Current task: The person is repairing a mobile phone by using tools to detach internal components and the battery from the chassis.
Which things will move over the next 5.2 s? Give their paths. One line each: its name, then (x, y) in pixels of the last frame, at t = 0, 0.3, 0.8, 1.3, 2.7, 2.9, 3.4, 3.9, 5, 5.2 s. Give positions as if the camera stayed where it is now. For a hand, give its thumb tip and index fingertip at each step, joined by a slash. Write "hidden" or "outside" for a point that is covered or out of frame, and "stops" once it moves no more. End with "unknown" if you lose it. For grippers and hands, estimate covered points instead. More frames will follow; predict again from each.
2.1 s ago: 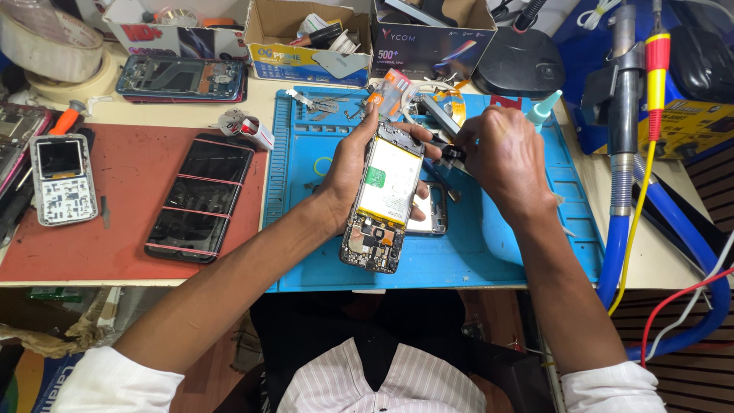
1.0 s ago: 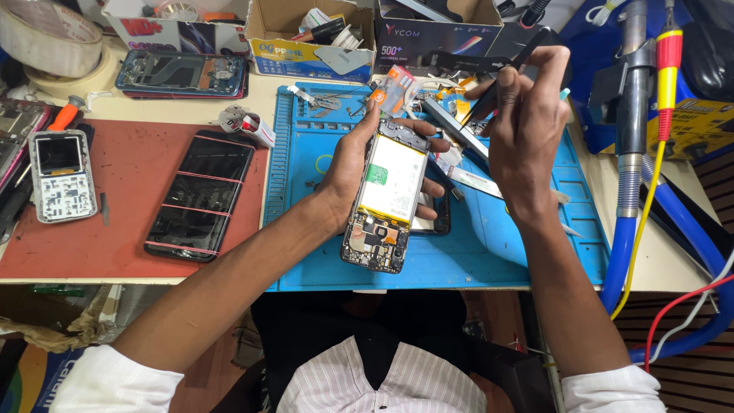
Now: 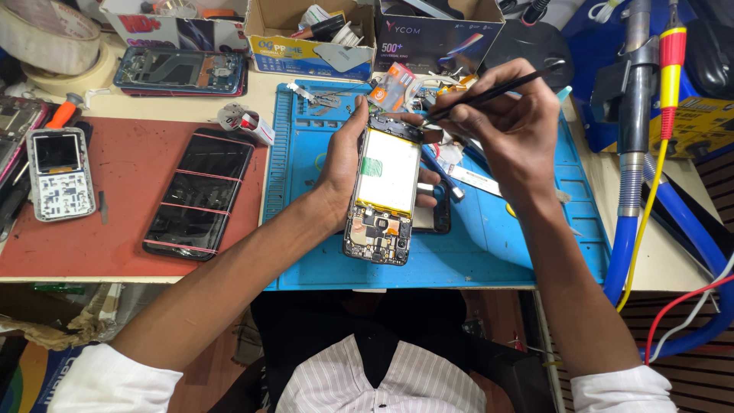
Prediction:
opened smartphone chassis with white battery: (385, 187) (387, 187) (386, 187) (386, 187) (386, 190) (385, 189) (360, 156) (363, 157) (383, 188) (383, 187)
black tweezers: (485, 96) (486, 98) (485, 99) (487, 102) (489, 103) (484, 103) (476, 107) (448, 129) (495, 100) (495, 100)
black phone loudspeaker module: (396, 127) (398, 128) (394, 127) (395, 127) (398, 131) (396, 130) (356, 93) (360, 95) (402, 124) (402, 124)
left hand: (357, 96)/(421, 119) (358, 95)/(423, 117) (356, 96)/(422, 119) (357, 96)/(422, 120) (360, 98)/(424, 125) (357, 97)/(424, 122) (313, 73)/(380, 82) (318, 71)/(387, 84) (367, 91)/(423, 114) (366, 90)/(422, 114)
right hand: (455, 105)/(480, 85) (449, 110)/(473, 94) (448, 109)/(474, 96) (452, 113)/(476, 101) (447, 118)/(472, 105) (450, 116)/(472, 105) (454, 116)/(475, 101) (426, 156)/(439, 138) (459, 104)/(485, 95) (459, 106)/(485, 95)

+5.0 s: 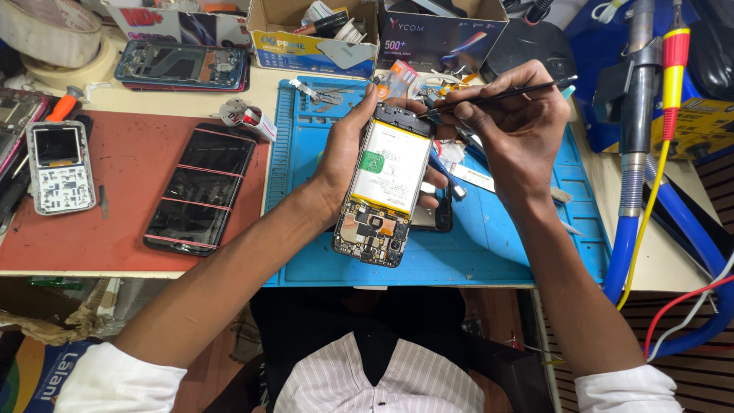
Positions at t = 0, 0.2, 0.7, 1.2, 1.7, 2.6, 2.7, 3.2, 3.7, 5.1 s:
opened smartphone chassis with white battery: (385, 184) (385, 183) (383, 183) (373, 165) (366, 153) (385, 184) (384, 185) (382, 187) (382, 193) (381, 202)
black tweezers: (500, 95) (500, 96) (495, 96) (508, 88) (455, 123) (501, 96) (502, 96) (499, 97) stops
black phone loudspeaker module: (405, 119) (405, 119) (403, 119) (381, 102) (367, 88) (412, 123) (413, 124) (413, 128) (416, 136) (422, 145)
left hand: (370, 85)/(427, 109) (369, 84)/(426, 109) (369, 84)/(427, 108) (342, 71)/(403, 94) (325, 60)/(390, 78) (377, 81)/(445, 130) (378, 82)/(445, 133) (381, 81)/(451, 114) (393, 94)/(445, 121) (408, 107)/(457, 144)
right hand: (463, 100)/(489, 90) (463, 101)/(489, 90) (461, 100)/(487, 89) (483, 88)/(505, 79) (432, 148)/(446, 129) (463, 100)/(493, 93) (463, 101)/(493, 91) (463, 98)/(492, 91) (465, 103)/(495, 97) (462, 104)/(489, 93)

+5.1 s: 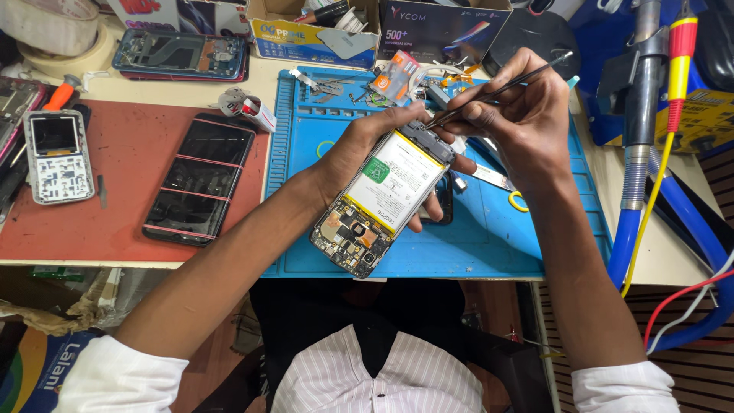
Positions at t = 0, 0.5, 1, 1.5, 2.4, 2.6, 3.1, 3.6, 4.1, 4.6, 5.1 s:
opened smartphone chassis with white battery: (384, 197) (382, 194) (381, 195) (381, 186) (353, 145) (357, 150) (378, 191) (376, 196) stops
black tweezers: (499, 92) (490, 93) (482, 96) (497, 88) (459, 122) (472, 113) (506, 88) (502, 93) (497, 98) (494, 100) (484, 99)
black phone loudspeaker module: (427, 140) (423, 136) (424, 138) (417, 126) (368, 83) (374, 88) (424, 139) (423, 145) (421, 147) (428, 144) (429, 143)
left hand: (413, 101)/(462, 139) (392, 76)/(453, 130) (391, 79)/(454, 132) (384, 64)/(452, 118) (317, 39)/(389, 77) (324, 43)/(393, 81) (393, 79)/(453, 138) (397, 83)/(450, 147) (402, 103)/(446, 149) (403, 109)/(452, 144) (403, 99)/(463, 141)
right hand: (467, 99)/(495, 87) (468, 98)/(485, 89) (466, 99)/(480, 89) (475, 88)/(495, 80) (433, 148)/(449, 133) (445, 134)/(463, 116) (469, 98)/(501, 84) (463, 102)/(494, 90) (457, 108)/(488, 93) (459, 104)/(494, 92) (463, 100)/(487, 90)

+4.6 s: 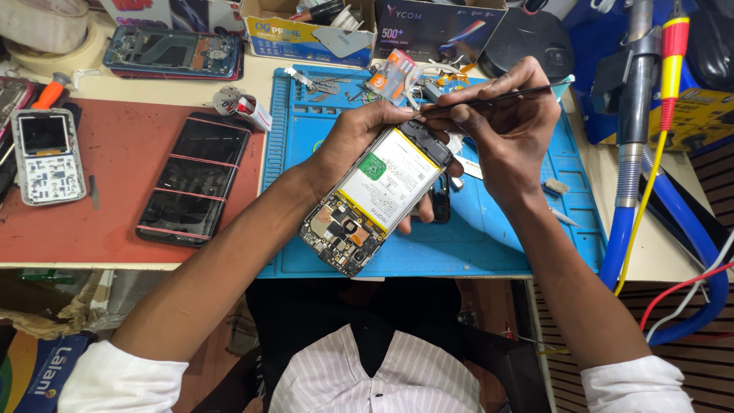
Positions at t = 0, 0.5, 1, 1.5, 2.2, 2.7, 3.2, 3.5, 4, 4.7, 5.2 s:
opened smartphone chassis with white battery: (376, 196) (377, 197) (374, 178) (362, 160) (349, 144) (365, 154) (380, 153) (380, 154) (381, 158) (379, 162) (379, 164)
black tweezers: (493, 98) (482, 97) (495, 90) (510, 87) (466, 118) (528, 68) (521, 92) (520, 93) (518, 95) (512, 91) (505, 91)
black phone loudspeaker module: (427, 142) (427, 142) (410, 119) (395, 100) (376, 82) (393, 87) (392, 89) (393, 90) (393, 94) (393, 99) (394, 102)
left hand: (401, 107)/(450, 142) (401, 97)/(462, 139) (365, 54)/(443, 107) (344, 44)/(419, 96) (332, 31)/(401, 76) (380, 62)/(416, 75) (418, 124)/(430, 81) (421, 128)/(431, 88) (422, 136)/(432, 89) (421, 138)/(433, 98) (421, 141)/(435, 101)
right hand: (458, 102)/(493, 89) (462, 98)/(486, 88) (480, 88)/(497, 77) (483, 88)/(511, 75) (438, 148)/(456, 125) (496, 74)/(516, 63) (471, 87)/(489, 85) (468, 87)/(486, 84) (465, 91)/(487, 85) (472, 93)/(490, 85) (472, 93)/(489, 84)

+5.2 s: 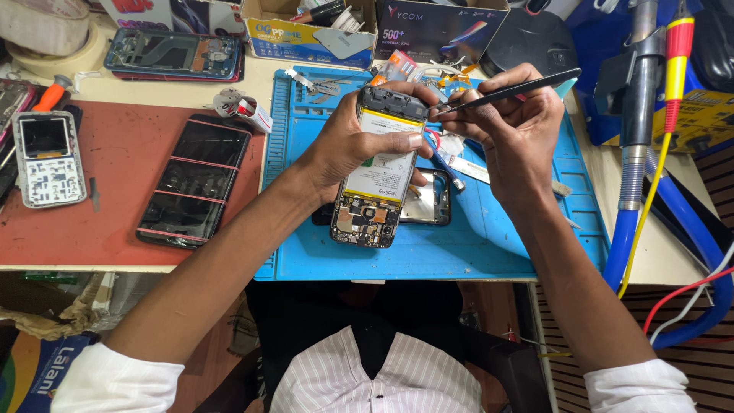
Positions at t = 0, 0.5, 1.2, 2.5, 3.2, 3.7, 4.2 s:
black tweezers: (506, 93) (525, 104) (519, 113) (498, 97) (445, 100) (451, 147) (451, 147)
black phone loudspeaker module: (393, 104) (397, 99) (392, 97) (393, 117) (394, 116) (394, 117) (417, 95)
left hand: (421, 144)/(435, 103) (422, 140)/(439, 94) (422, 141)/(430, 89) (410, 142)/(425, 93) stops
right hand: (473, 94)/(490, 86) (481, 101)/(505, 91) (462, 103)/(487, 104) (466, 101)/(482, 91) (451, 127)/(445, 108) (455, 105)/(448, 90) (444, 113)/(448, 93)

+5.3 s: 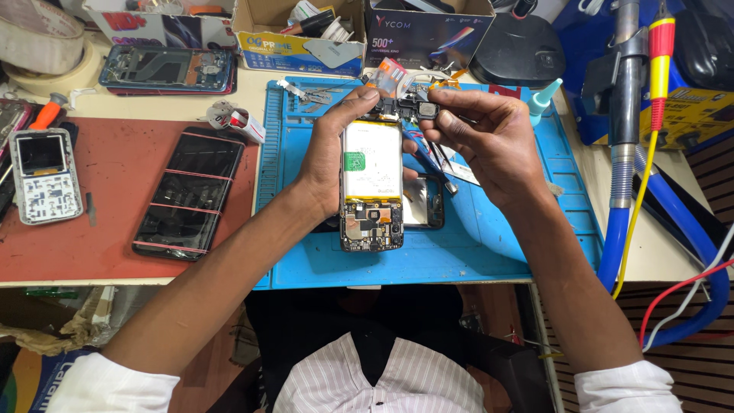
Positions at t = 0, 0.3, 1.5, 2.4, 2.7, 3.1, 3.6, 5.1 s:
opened smartphone chassis with white battery: (372, 176) (373, 176) (374, 174) (374, 183) (374, 181) (370, 169) (376, 173) (397, 186)
black phone loudspeaker module: (407, 109) (407, 109) (408, 110) (417, 122) (412, 113) (420, 112) hidden hidden
left hand: (372, 93)/(393, 95) (369, 93)/(398, 95) (348, 76)/(400, 92) (399, 112)/(405, 111) (390, 104)/(394, 107) (305, 66)/(382, 75) (323, 69)/(396, 79) (364, 89)/(429, 100)
right hand: (444, 116)/(436, 92) (444, 118)/(434, 96) (439, 126)/(445, 97) (439, 107)/(417, 111) (437, 110)/(428, 102) (437, 117)/(437, 115) (414, 174)/(409, 167) (396, 146)/(402, 126)

